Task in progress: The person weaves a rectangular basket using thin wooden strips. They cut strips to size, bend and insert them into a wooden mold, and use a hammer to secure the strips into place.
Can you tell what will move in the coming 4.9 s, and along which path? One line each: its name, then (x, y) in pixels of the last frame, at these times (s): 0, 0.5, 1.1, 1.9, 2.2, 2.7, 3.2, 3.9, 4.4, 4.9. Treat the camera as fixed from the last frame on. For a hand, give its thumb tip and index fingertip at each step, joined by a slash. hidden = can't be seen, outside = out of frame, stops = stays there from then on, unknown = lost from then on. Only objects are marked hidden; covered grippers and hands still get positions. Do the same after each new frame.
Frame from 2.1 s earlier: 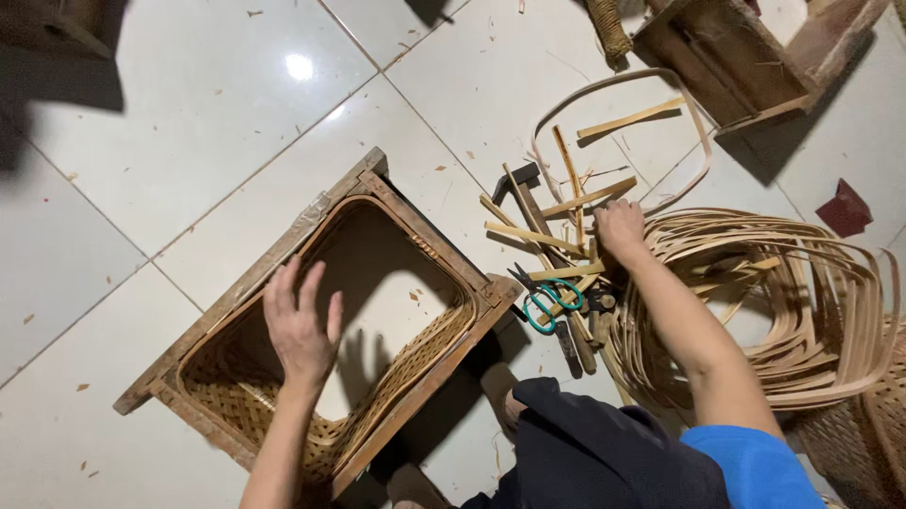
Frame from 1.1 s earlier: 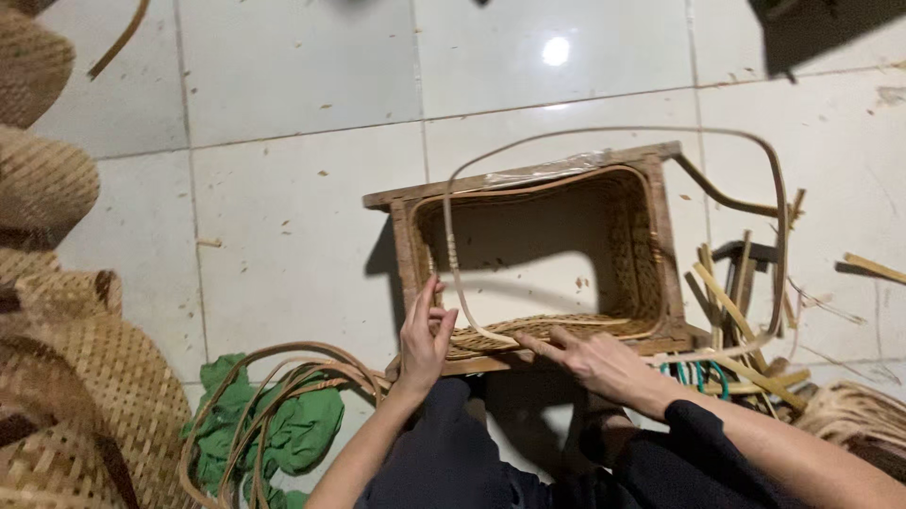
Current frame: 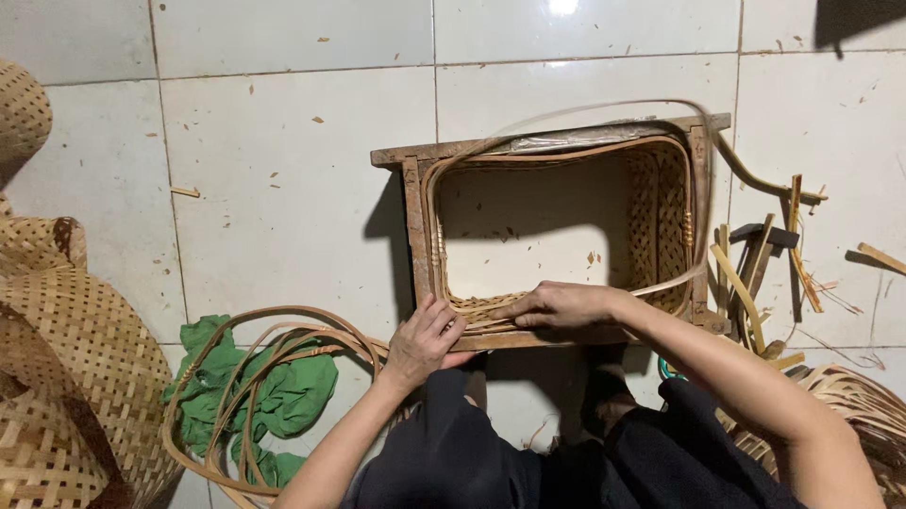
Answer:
thin pale bamboo rim hoop: (566, 219) (584, 218) (597, 188) (607, 200) (609, 211) (607, 220) (576, 266) (634, 224) (597, 215) (585, 228)
left hand: (472, 358)/(458, 321) (484, 349)/(471, 318) (520, 335)/(501, 308) (529, 332)/(513, 303) (535, 335)/(519, 304) (528, 342)/(512, 311) (490, 396)/(480, 362) (540, 359)/(522, 322) (514, 336)/(496, 307) (504, 344)/(489, 314)
right hand: (516, 328)/(493, 317) (540, 314)/(528, 308) (771, 127)/(752, 158) (750, 298)/(715, 254) (737, 306)/(720, 281) (724, 322)/(714, 295) (683, 356)/(682, 331) (809, 394)/(770, 343) (468, 226)/(475, 205) (557, 150)/(553, 121)

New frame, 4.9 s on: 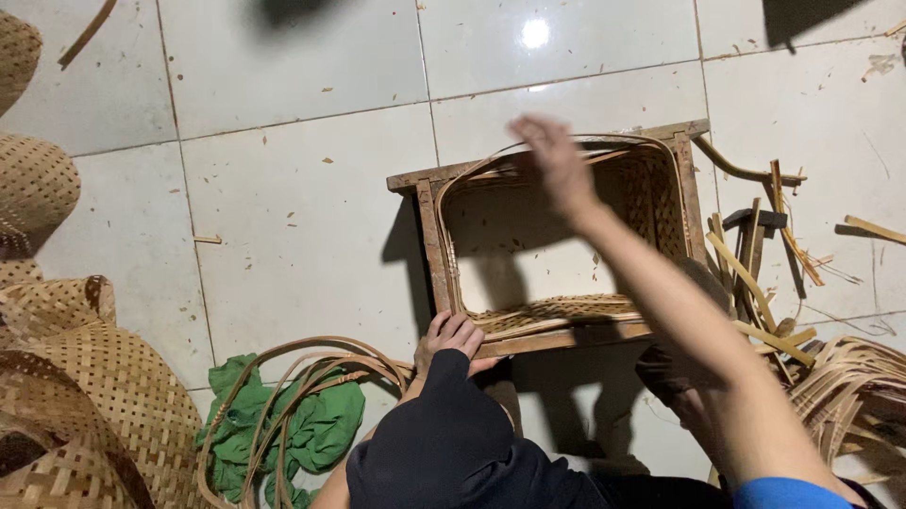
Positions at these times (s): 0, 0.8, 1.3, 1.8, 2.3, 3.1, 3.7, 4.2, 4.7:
thin pale bamboo rim hoop: (559, 233) (553, 249) (560, 251) (540, 250) (535, 250) (531, 256) (543, 258) (554, 252) (560, 252)
left hand: (496, 356)/(478, 328) (442, 221)/(423, 219) (443, 225)/(421, 226) (540, 205)/(556, 183) (563, 197)/(561, 193) (568, 218)/(571, 218) (568, 225)/(557, 223) (584, 208)/(575, 162) (596, 193)/(573, 152)
right hand: (518, 163)/(509, 136) (564, 185)/(541, 185) (551, 198)/(542, 190) (641, 188)/(635, 164) (679, 243)/(676, 225) (667, 235)/(670, 227) (720, 333)/(698, 306) (642, 325)/(631, 300) (560, 312)/(567, 304)

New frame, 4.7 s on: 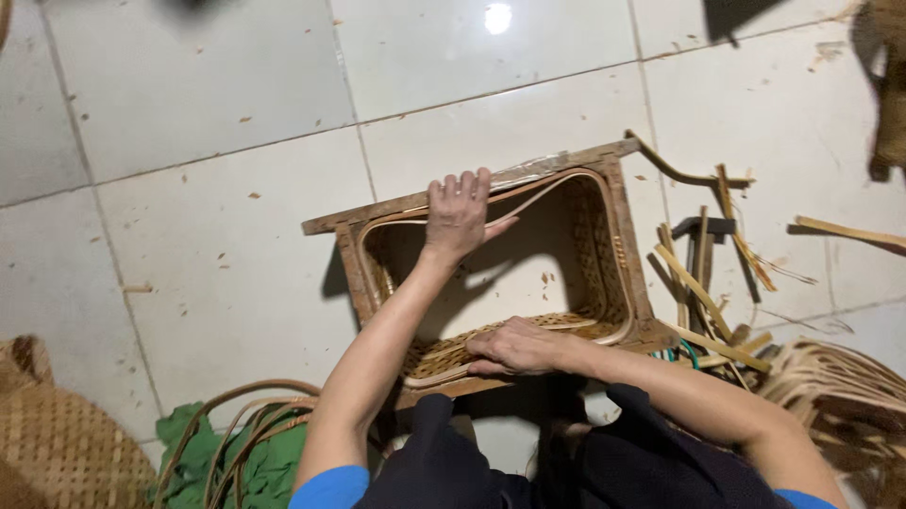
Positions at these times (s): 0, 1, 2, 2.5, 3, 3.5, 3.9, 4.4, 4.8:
thin pale bamboo rim hoop: (495, 276) (482, 296) (486, 313) stops
knife with wooden handle: hidden hidden (658, 417) (658, 417) (662, 438) (666, 460) (645, 470) (660, 456) (651, 291)
left hand: (513, 217)/(477, 172) (486, 227)/(482, 218) (475, 239)/(469, 235) (465, 244)/(468, 238) (463, 250)/(466, 245) (473, 259)/(472, 256) (474, 257)/(471, 254) (482, 246)/(480, 241) (480, 240)/(473, 235)
right hand: (473, 370)/(487, 355) (659, 267)/(654, 263) (646, 407)/(666, 397) (640, 419)/(645, 419) (642, 398)/(641, 395) (660, 463)/(673, 445) (642, 504)/(662, 476) (653, 445)/(671, 435) (628, 280)/(625, 260)

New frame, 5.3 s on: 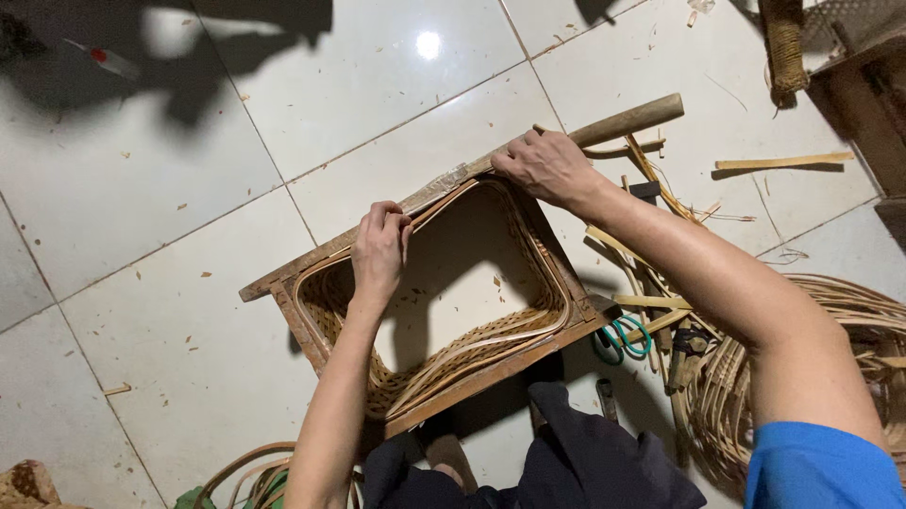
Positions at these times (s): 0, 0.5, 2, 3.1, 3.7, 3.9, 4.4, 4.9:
thin pale bamboo rim hoop: (432, 294) (432, 294) (432, 294) (432, 294) (430, 277) (433, 275) (439, 272) (443, 269)
knife with wooden handle: (587, 137) (572, 107) (650, 320) hidden hidden hidden hidden hidden
left hand: (408, 224)/(403, 223) (409, 226)/(402, 225) (507, 391)/(477, 337) (497, 376)/(477, 325) (483, 375)/(463, 324) (483, 373)/(463, 325) (481, 359)/(473, 365) (487, 365)/(472, 367)
right hand: (509, 160)/(506, 153) (491, 165)/(519, 154) (638, 295)/(639, 294) (455, 295)/(447, 290) (407, 218)/(407, 233) (410, 214)/(417, 229) (332, 341)/(347, 343) (345, 337)/(359, 329)

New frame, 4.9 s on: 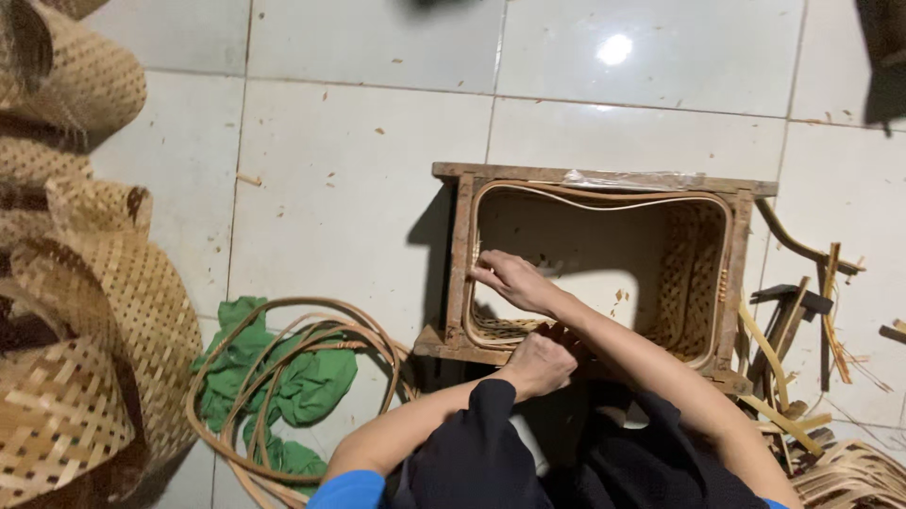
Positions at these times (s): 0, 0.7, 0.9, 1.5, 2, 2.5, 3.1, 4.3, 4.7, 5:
thin pale bamboo rim hoop: (597, 271) (593, 251) (593, 251) (593, 242) (578, 228) (562, 208) (556, 258) (596, 277) stops
wooden mold with woven basket: (597, 271) (597, 271) (597, 271) (597, 271) (594, 231) (623, 237) (574, 278) (598, 279) (602, 263) (602, 263)
knife with wooden handle: hidden hidden hidden hidden (707, 407) (686, 452) (777, 445) (615, 114) (592, 80) (587, 62)
left hand: (563, 375)/(550, 368) (570, 361)/(579, 314) (570, 361)/(559, 326) (563, 351)/(559, 322) (543, 333)/(561, 291) (570, 352)/(603, 300) (554, 403)/(557, 396) (488, 208)/(507, 176) (492, 191)/(492, 173) (493, 187)/(491, 178)
right hand: (474, 273)/(483, 273) (623, 298)/(617, 292) (534, 264)/(531, 253) (465, 217)/(467, 227) (750, 311)/(740, 305) (695, 441)/(708, 435) (759, 412)/(766, 401) (543, 161)/(533, 147) (529, 153)/(548, 141) (526, 152)/(525, 148)

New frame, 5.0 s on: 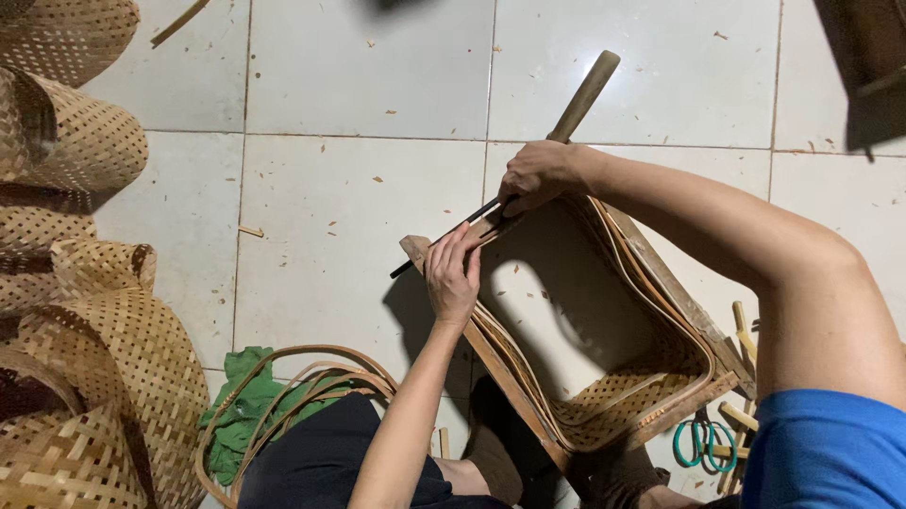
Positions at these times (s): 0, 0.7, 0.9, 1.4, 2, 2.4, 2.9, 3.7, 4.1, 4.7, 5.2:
thin pale bamboo rim hoop: (587, 318) (587, 318) (583, 323) (586, 326) (576, 330) (561, 337) (555, 353) stops
wooden mold with woven basket: (587, 315) (585, 342) (589, 338) (589, 338) (580, 349) (566, 351) (555, 356) stops
knife with wooden handle: (558, 134) (641, 200) (568, 273) (542, 275) (840, 396) (756, 458) outside stops
short flat bamboo strip: (830, 350) (830, 350) (830, 350) (830, 350) (830, 350) (830, 350) (817, 369) (791, 352) (659, 296) (622, 315) (620, 293)
left hand: (476, 250)/(473, 242) (479, 259)/(481, 252) (495, 254)/(505, 256) (470, 242)/(479, 249) (654, 470)/(653, 453) (618, 491)/(621, 452) (628, 495)/(635, 446) (638, 503)/(641, 439) (667, 455)/(705, 434) (675, 439)/(675, 428) (677, 422)/(674, 410)
right hand: (506, 215)/(506, 208) (552, 194)/(562, 187) (517, 234)/(522, 246) (504, 228)/(513, 239) (849, 352)/(817, 354) outside (854, 467)/(872, 466) (832, 471)/(832, 453) (701, 482)/(709, 455) (624, 305)/(638, 303) (617, 275)/(638, 273)

